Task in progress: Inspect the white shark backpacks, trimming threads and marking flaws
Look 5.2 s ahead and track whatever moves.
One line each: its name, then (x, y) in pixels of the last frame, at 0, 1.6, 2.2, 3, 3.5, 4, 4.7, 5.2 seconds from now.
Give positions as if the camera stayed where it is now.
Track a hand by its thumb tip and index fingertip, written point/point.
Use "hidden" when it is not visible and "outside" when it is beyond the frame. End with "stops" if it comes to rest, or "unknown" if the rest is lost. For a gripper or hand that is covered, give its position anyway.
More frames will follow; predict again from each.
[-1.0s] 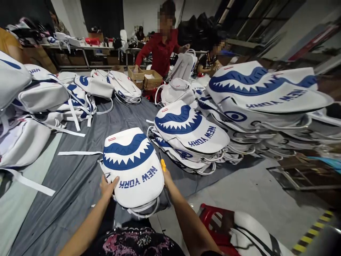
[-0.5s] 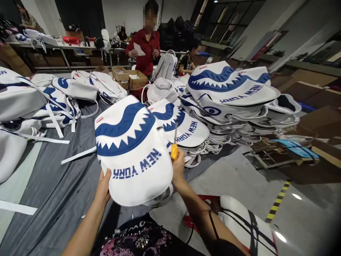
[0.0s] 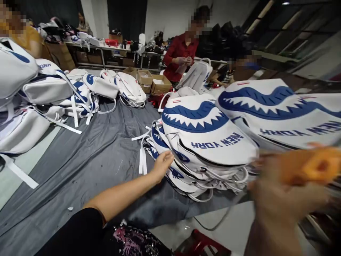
white shark backpack: (205, 135) (211, 139) stops
white shark backpack: hidden (127, 136) (105, 181) (104, 197) (97, 194) (104, 189) (107, 181) (115, 171)
orange air blow gun: (304, 167) (120, 167) (137, 175) (109, 207) (150, 178) (161, 194) (150, 217) (122, 231)
left hand: (209, 150)/(204, 149) (119, 152)/(116, 152) (125, 177)/(121, 169) (106, 180)/(113, 189) (138, 223)/(140, 196) (132, 184)/(137, 188) (110, 191)/(111, 189) (113, 182)/(121, 188)
right hand: (294, 150)/(323, 144) (145, 166)/(143, 162) (167, 156)/(166, 161) (139, 173)/(144, 175) (169, 167)/(176, 167) (187, 182)/(192, 187) (180, 213)/(184, 211) (158, 238)/(164, 235)

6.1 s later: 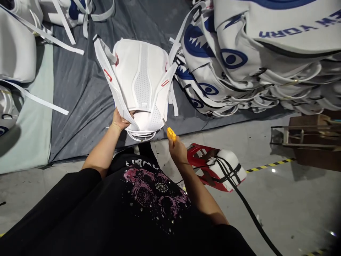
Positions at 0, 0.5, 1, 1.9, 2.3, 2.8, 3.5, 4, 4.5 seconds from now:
white shark backpack: (140, 87) (141, 86) (136, 81) (138, 87) (137, 91) (161, 93) (145, 83) (147, 80) (150, 77)
orange air blow gun: (171, 134) (158, 150) (155, 139) (172, 126) (178, 143) (177, 122) (175, 93) (179, 124) (152, 101)
left hand: (150, 103)/(156, 109) (150, 100)/(159, 107) (167, 129)/(168, 116) (164, 141)/(165, 136) (165, 98)/(164, 103) (213, 119)/(209, 119) (175, 84)/(167, 97) (180, 83)/(169, 95) (179, 85)/(166, 96)
right hand: (201, 142)/(202, 142) (188, 158)/(190, 158) (184, 154)/(185, 155) (204, 138)/(202, 137) (208, 151)/(202, 152) unknown

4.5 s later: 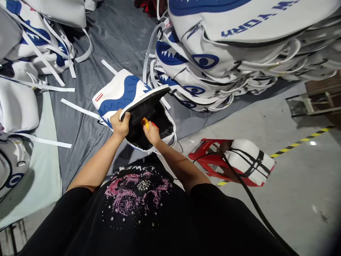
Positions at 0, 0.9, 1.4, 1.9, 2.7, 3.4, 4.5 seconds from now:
white shark backpack: (134, 110) (130, 116) (134, 110) (137, 111) (140, 121) (141, 125) (145, 127)
orange air blow gun: (146, 124) (169, 129) (154, 131) (157, 130) (161, 129) (161, 137) (175, 127)
left hand: (160, 112)/(154, 122) (156, 110)/(154, 119) (154, 108)/(152, 117) (147, 106)/(146, 114) (146, 107)/(141, 113) (146, 110)/(140, 117) (174, 126)/(154, 120)
right hand: (174, 127)/(176, 125) (198, 131)/(202, 131) (184, 136)/(186, 131) (186, 133)/(187, 131) (185, 121)/(188, 120) (181, 123)/(184, 124) (196, 116)/(199, 113)

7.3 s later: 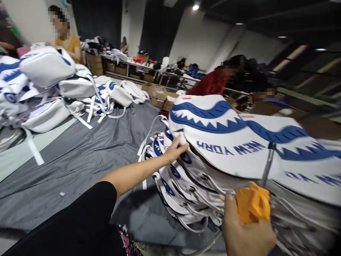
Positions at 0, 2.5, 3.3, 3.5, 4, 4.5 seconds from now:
white shark backpack: (218, 135) (184, 127) stops
white shark backpack: (120, 95) (72, 152) (63, 155) (54, 166) (59, 163) (68, 169)
orange air blow gun: (254, 203) hidden (102, 170) (114, 159) (127, 135) (98, 158)
left hand: (220, 145)/(214, 134) (30, 131)/(36, 135) (115, 172)/(110, 164) (102, 187)/(98, 176) (94, 177)/(98, 167) (89, 169)/(95, 173)

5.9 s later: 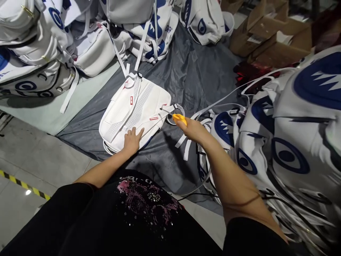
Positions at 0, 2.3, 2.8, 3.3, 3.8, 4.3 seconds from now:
white shark backpack: (135, 115) (148, 97) (151, 91) (155, 92) (145, 94) (148, 133)
orange air blow gun: (180, 119) (149, 157) (147, 154) (144, 152) (157, 168) hidden
left hand: (169, 138)/(174, 128) (148, 110)/(160, 116) (149, 109)/(160, 117) (156, 145)/(168, 134) (161, 106)/(163, 102) (151, 148)/(158, 139)
right hand: (206, 116)/(209, 120) (170, 172)/(173, 173) unknown

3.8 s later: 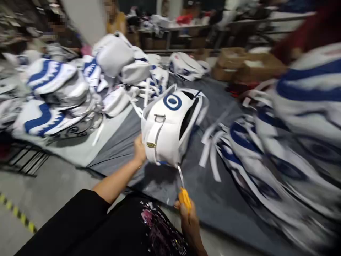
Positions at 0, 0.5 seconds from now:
white shark backpack: (170, 127) (172, 160)
left hand: (183, 134)/(184, 131) (175, 175)/(182, 165)

